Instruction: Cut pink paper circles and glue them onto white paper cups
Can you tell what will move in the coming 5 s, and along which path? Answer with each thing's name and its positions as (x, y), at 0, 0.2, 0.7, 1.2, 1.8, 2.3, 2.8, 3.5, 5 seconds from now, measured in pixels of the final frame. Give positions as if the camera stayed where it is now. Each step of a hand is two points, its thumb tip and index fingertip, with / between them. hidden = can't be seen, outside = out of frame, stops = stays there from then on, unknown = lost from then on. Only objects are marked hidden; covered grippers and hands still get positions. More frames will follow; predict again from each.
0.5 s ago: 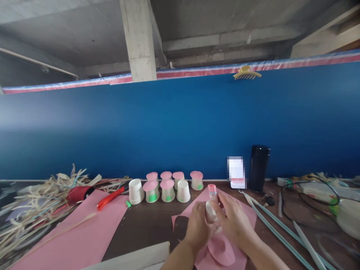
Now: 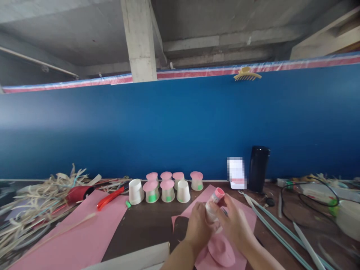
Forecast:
pink and white glue stick: (216, 198) (213, 198) (217, 193) (214, 196) (222, 194) (220, 195) (215, 196) (218, 195) (267, 223)
right hand: (214, 203)/(214, 201) (213, 202)/(211, 199) (216, 198)/(216, 194) (213, 202)/(212, 203) (220, 200)/(219, 199) (218, 199)/(218, 198) (215, 199)/(214, 195) (217, 198)/(217, 193) (262, 210)/(266, 216)

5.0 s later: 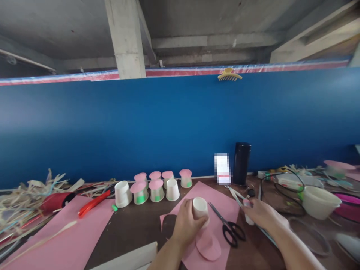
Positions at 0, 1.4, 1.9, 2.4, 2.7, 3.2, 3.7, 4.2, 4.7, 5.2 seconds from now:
pink paper circle: (209, 245) (209, 245) (209, 245) (209, 245) (209, 245) (205, 246) (203, 230) (201, 216) (203, 211) (203, 211)
left hand: (204, 216)/(198, 205) (193, 201)/(186, 192) (195, 234)/(193, 240) (193, 242)/(195, 246) (194, 241)/(195, 239) (197, 252)/(195, 246) (195, 225)/(193, 222) (197, 209)/(193, 207) (202, 212)/(198, 207) (204, 215)/(200, 208)
right hand: (243, 201)/(247, 206) (212, 233)/(215, 233) (212, 224)/(215, 236) (209, 229)/(214, 245) (209, 229)/(217, 245) (209, 225)/(215, 237) (207, 210)/(214, 224) (206, 213)/(210, 217) (206, 212)/(204, 210) (206, 214)/(203, 208)

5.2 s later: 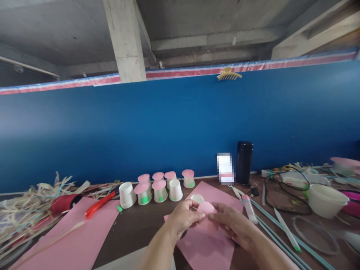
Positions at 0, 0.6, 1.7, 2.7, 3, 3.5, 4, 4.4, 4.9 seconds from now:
pink paper circle: (206, 211) (206, 213) hidden (197, 199) stops
left hand: (207, 215)/(203, 208) (204, 208)/(201, 203) unknown
right hand: (209, 213)/(206, 207) (213, 203)/(216, 210) (210, 211)/(207, 204) (213, 211)/(210, 195) (212, 212)/(205, 194) (212, 217)/(202, 195) (213, 217)/(201, 196) (213, 217)/(202, 197) (216, 213)/(210, 190)

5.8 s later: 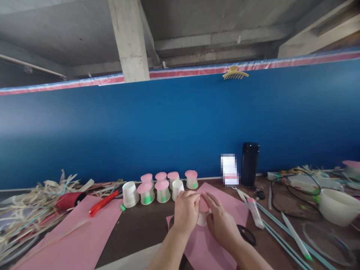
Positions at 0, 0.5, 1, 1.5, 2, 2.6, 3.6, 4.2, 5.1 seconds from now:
left hand: (196, 197)/(203, 200) (196, 196)/(203, 200) (196, 197)/(202, 201) (202, 200)/(203, 196) (205, 204)/(203, 197) (205, 203)/(203, 197) (202, 202)/(199, 197) (193, 227)/(197, 198) (202, 233)/(201, 201)
right hand: (213, 213)/(203, 194) (214, 214)/(202, 195) (221, 224)/(207, 198) stops

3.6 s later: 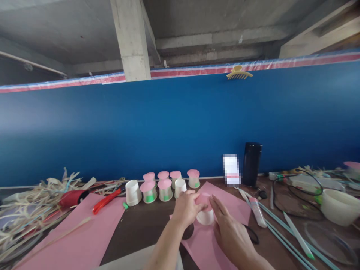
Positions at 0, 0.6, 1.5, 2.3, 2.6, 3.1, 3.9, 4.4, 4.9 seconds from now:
left hand: (206, 201)/(202, 196) (197, 225)/(200, 197) (206, 231)/(204, 200) (215, 239)/(208, 207) (216, 228)/(211, 207) (216, 228)/(215, 207) (215, 228)/(212, 207) (219, 234)/(213, 207) (217, 239)/(212, 208)

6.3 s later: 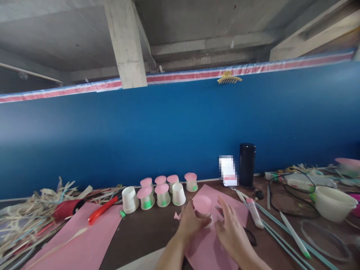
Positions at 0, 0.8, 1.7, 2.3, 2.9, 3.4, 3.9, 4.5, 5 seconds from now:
white paper cup: (204, 217) (207, 221) (212, 222) (210, 222) stops
pink paper circle: (202, 204) (208, 209) stops
left hand: (209, 219)/(200, 202) (214, 223)/(207, 207) (208, 220)/(203, 207) unknown
right hand: (222, 218)/(219, 196) (204, 224)/(204, 200) (209, 215)/(210, 194) (205, 215)/(207, 194) (208, 213)/(206, 198) (209, 213)/(209, 198) (210, 214)/(210, 199) (206, 210)/(207, 199) (206, 211)/(207, 199)

